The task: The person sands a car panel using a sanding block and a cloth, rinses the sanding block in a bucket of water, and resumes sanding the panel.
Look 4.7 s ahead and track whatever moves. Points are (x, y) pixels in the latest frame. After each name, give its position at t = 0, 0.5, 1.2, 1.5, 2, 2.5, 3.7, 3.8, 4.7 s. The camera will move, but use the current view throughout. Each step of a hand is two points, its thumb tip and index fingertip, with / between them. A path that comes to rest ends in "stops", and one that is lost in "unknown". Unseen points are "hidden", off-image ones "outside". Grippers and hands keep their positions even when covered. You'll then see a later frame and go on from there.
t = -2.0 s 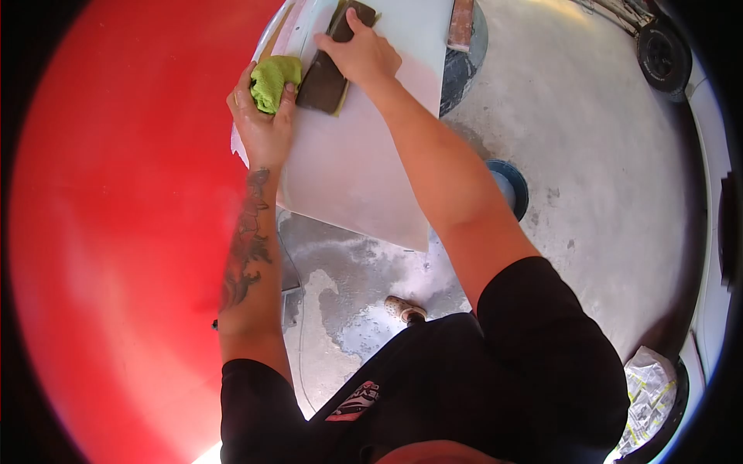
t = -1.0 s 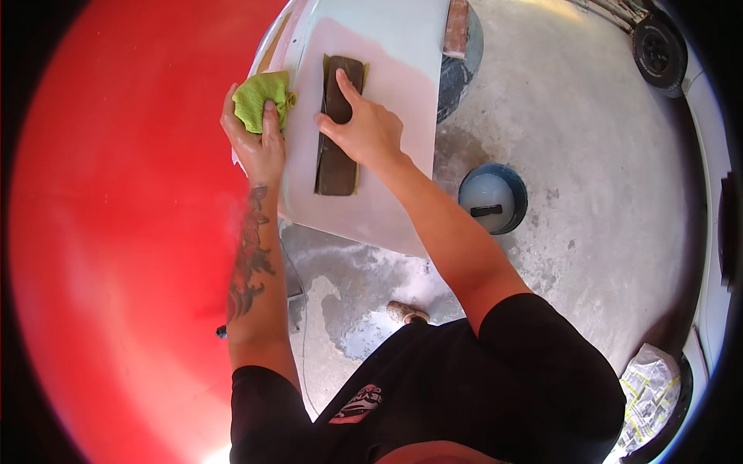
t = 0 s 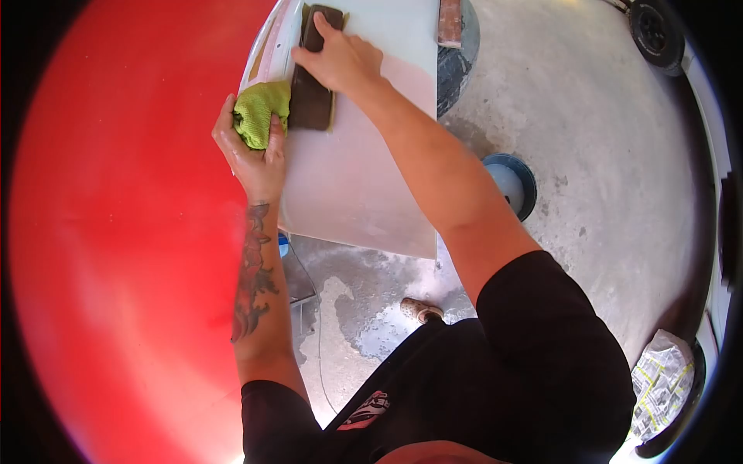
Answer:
long dark sanding block: (317, 67) (320, 64) (318, 96) (336, 139) (398, 193) (410, 195) (348, 85) (340, 72) (419, 118)
lime green cloth: (261, 111) (259, 111) (251, 117) (256, 116) (283, 113) (292, 115) stops
left hand: (276, 111)/(229, 95) (269, 115)/(229, 101) (257, 121)/(222, 108) (262, 119)/(226, 105) (302, 130)/(287, 92) (308, 132)/(300, 89) (307, 127)/(295, 86) stops
right hand: (296, 57)/(323, 19) (301, 56)/(326, 20) (297, 88)/(318, 42) (314, 140)/(329, 86) (377, 181)/(399, 137) (396, 192)/(418, 152) (329, 75)/(360, 36) (322, 65)/(348, 31) (406, 104)/(433, 79)

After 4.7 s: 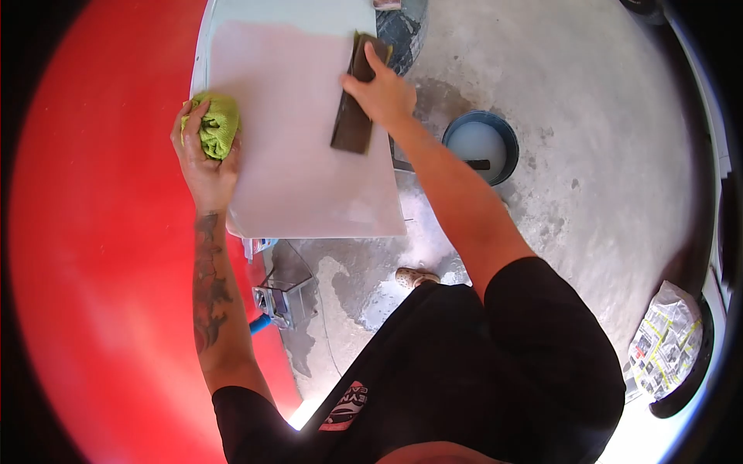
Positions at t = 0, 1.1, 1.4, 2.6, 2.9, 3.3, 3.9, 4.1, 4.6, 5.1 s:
long dark sanding block: (360, 93) (316, 79) (355, 173) (265, 140) (256, 169) (258, 193) (250, 144) (284, 169) (300, 130) (358, 177)
lime green cloth: (214, 125) (213, 126) (211, 128) (191, 161) (193, 159) (190, 165) (192, 163) (190, 163) (201, 173) (193, 150)
left hand: (232, 136)/(208, 103) (233, 138)/(209, 102) (231, 135)/(208, 102) (197, 158)/(177, 154) (197, 157)/(181, 151) (191, 163)/(179, 157) (197, 161)/(179, 157) (202, 161)/(177, 159) (225, 183)/(184, 171) (218, 142)/(171, 144)
right hand: (341, 82)/(371, 48) (295, 82)/(326, 38) (327, 167)/(347, 115) (242, 143)/(261, 92) (233, 172)/(240, 120) (236, 195)/(245, 144) (229, 144)/(249, 90) (262, 173)/(278, 121) (276, 129)/(299, 85) (339, 167)/(357, 121)

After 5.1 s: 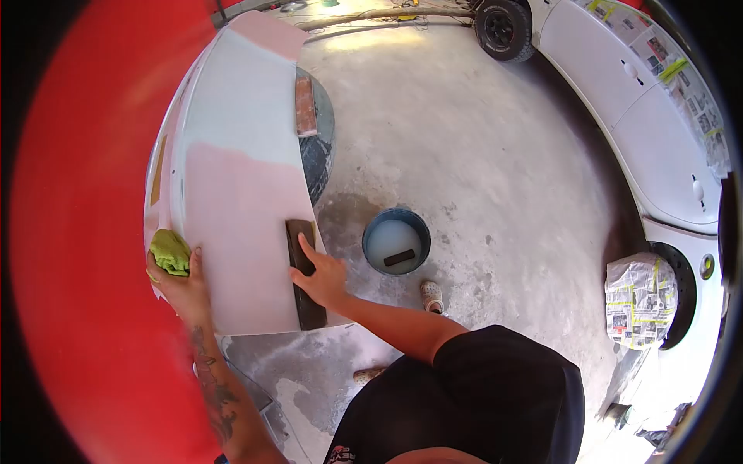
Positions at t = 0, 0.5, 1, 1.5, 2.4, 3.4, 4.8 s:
long dark sanding block: (306, 274) (330, 284) (330, 282) (327, 269) (297, 238) (249, 210) (264, 225)
right hand: (289, 268)/(298, 229) (321, 286)/(328, 251) (318, 281)/(328, 246) (314, 271)/(322, 237) (286, 240)/(292, 202) (235, 208)/(244, 171) (249, 222)/(260, 186)

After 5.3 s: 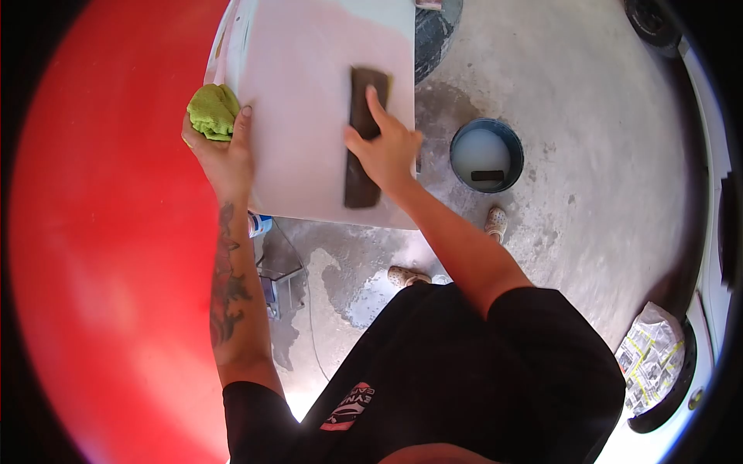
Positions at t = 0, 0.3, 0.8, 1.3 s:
long dark sanding block: (366, 137) (372, 148) (344, 99) (578, 257)
lime green cloth: (214, 111) (211, 111) (248, 103) (301, 41)
left hand: (246, 105)/(194, 107) (243, 105)/(196, 107) (290, 118)/(248, 84) (349, 62)/(358, 36)
right hand: (348, 136)/(369, 93) (351, 149)/(374, 104) (324, 102)/(340, 52) (583, 245)/(591, 237)

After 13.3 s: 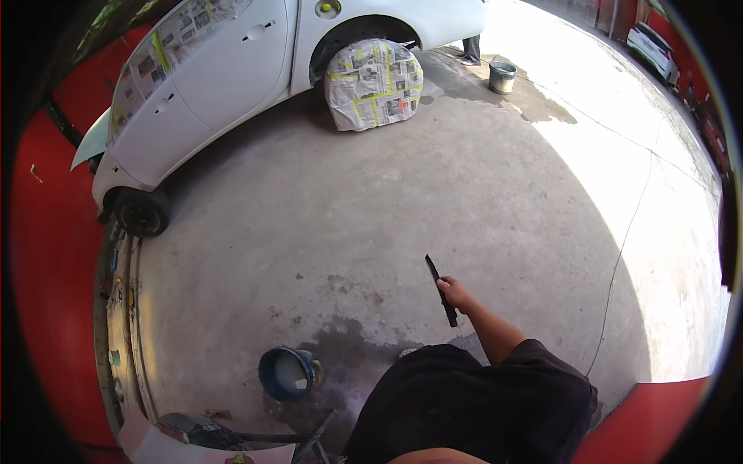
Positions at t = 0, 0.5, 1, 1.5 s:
long dark sanding block: (441, 291) (317, 321) (312, 361) (299, 406)
lime green cloth: (239, 459) (308, 340) (307, 378) outside
left hand: (244, 445)/(232, 444) (300, 330)/(265, 314) (299, 366)/(263, 362) outside
right hand: (427, 281)/(427, 279) (312, 323)/(305, 316) (318, 364)/(302, 356) (302, 411)/(295, 398)

